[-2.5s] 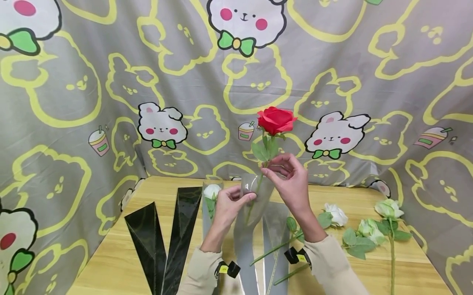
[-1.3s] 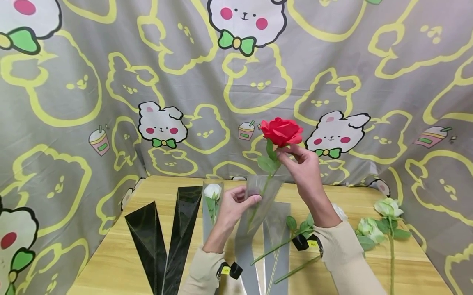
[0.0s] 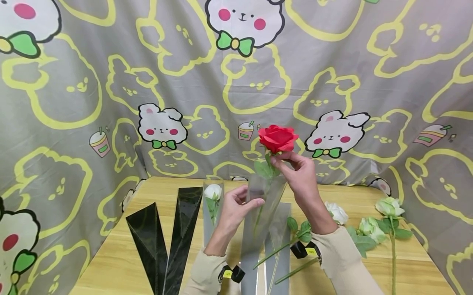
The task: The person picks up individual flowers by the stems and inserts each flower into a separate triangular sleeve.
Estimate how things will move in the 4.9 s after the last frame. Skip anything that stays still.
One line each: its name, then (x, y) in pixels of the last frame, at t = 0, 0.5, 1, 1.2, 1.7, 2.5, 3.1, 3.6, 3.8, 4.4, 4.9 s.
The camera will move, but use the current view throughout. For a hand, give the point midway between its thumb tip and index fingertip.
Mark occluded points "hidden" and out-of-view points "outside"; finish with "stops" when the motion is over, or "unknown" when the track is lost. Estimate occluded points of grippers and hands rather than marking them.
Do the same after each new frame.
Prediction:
red rose: (271, 164) (274, 160) (272, 157) (274, 155) (267, 167) (265, 170) (260, 168) (261, 167) (262, 167) (265, 168) (265, 171)
translucent grey triangular sleeve: (256, 222) (257, 219) (258, 216) (258, 215) (257, 215) (257, 214) (254, 213) (259, 211) (258, 212) stops
left hand: (263, 196) (262, 194) (261, 191) (263, 190) (264, 184) (266, 183) (261, 179) (262, 176) (257, 170) (248, 168) (249, 171)
right hand: (275, 160) (276, 154) (274, 149) (276, 148) (270, 158) (275, 167) (285, 165) (282, 168) (284, 167) (282, 166) (284, 140)

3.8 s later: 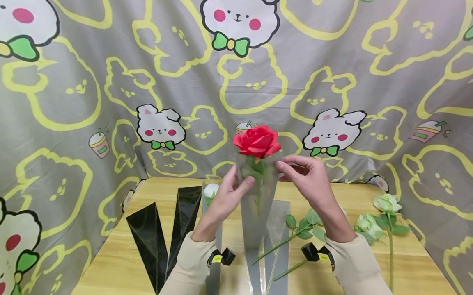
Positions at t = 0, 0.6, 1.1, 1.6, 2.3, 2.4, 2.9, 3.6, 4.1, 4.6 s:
red rose: (258, 166) (261, 166) (261, 170) (259, 177) (257, 186) (258, 185) (249, 177) (248, 171) (240, 194) (237, 205)
translucent grey triangular sleeve: (255, 210) (254, 211) (253, 213) (251, 211) (247, 208) (247, 208) (245, 203) (246, 209) (238, 228) (235, 234)
left hand: (253, 168) (244, 166) (245, 169) (246, 161) (249, 160) (250, 160) (237, 146) (237, 143) (232, 172) (226, 179)
right hand: (280, 165) (277, 164) (278, 138) (271, 154) (267, 163) (267, 165) (272, 154) (259, 170) (250, 193) (245, 207)

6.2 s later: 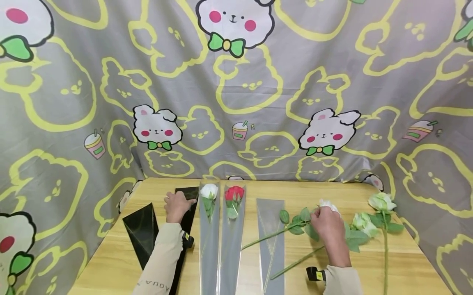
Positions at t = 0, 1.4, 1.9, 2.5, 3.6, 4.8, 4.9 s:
white rose: (305, 222) (301, 217) (304, 211) (304, 208) (304, 200) (330, 123) (335, 118)
black triangular sleeve: (185, 228) (197, 221) hidden (223, 207) (224, 219) stops
left hand: (189, 203) (190, 173) (194, 169) (218, 163) (235, 185) (239, 189) (241, 190)
right hand: (318, 220) (309, 208) (313, 201) (313, 198) (319, 187) (357, 103) (362, 100)

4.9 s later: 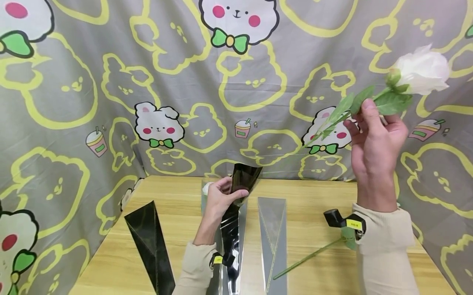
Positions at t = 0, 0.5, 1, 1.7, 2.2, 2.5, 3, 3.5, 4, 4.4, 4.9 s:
white rose: (347, 116) (332, 120) (294, 133) (277, 146) (268, 155) (258, 162) (259, 158) (259, 157) (253, 168) (254, 174) (254, 174)
black triangular sleeve: (232, 222) (231, 224) (232, 225) (233, 225) (237, 224) (238, 223) (237, 223) (237, 222) (240, 223) (243, 224) (247, 222)
left hand: (244, 188) (249, 189) (252, 191) (253, 189) (252, 189) (250, 186) stops
right hand: (371, 97) (352, 103) (305, 118) (284, 128) (273, 135) (263, 146) (264, 141) (262, 140) (256, 152) (254, 161) (265, 147)

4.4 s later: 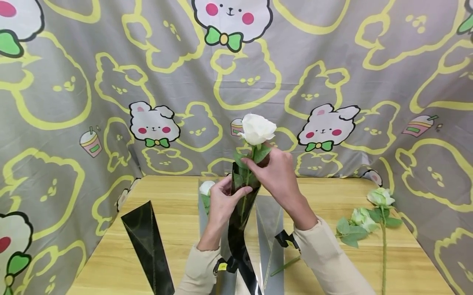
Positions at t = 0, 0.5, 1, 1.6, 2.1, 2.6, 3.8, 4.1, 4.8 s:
black triangular sleeve: (239, 222) (243, 220) (238, 215) (238, 214) (239, 210) (242, 211) (245, 213) (244, 213) (240, 208)
left hand: (248, 181) (247, 182) (245, 177) (247, 178) (249, 172) (250, 172) (253, 177) (249, 175) (236, 161)
right hand: (249, 159) (259, 145) (264, 146) (252, 147) (252, 147) (264, 131) (276, 138) (270, 154) (271, 154)

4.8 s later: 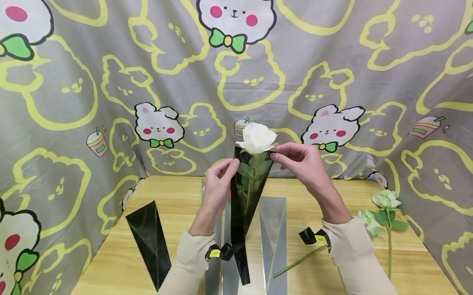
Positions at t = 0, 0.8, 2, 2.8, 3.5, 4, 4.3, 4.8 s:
white rose: (252, 175) (254, 177) (256, 178) (254, 184) (252, 191) (254, 197) (254, 189) (254, 184)
black triangular sleeve: (243, 208) (245, 207) (249, 208) (247, 211) (247, 206) (250, 203) (254, 201) (254, 208)
left hand: (239, 161) (243, 163) (247, 162) (247, 163) (246, 157) (249, 156) (244, 151) (243, 148)
right hand: (274, 155) (272, 155) (274, 141) (270, 146) (268, 156) (269, 160) (275, 146) (264, 177)

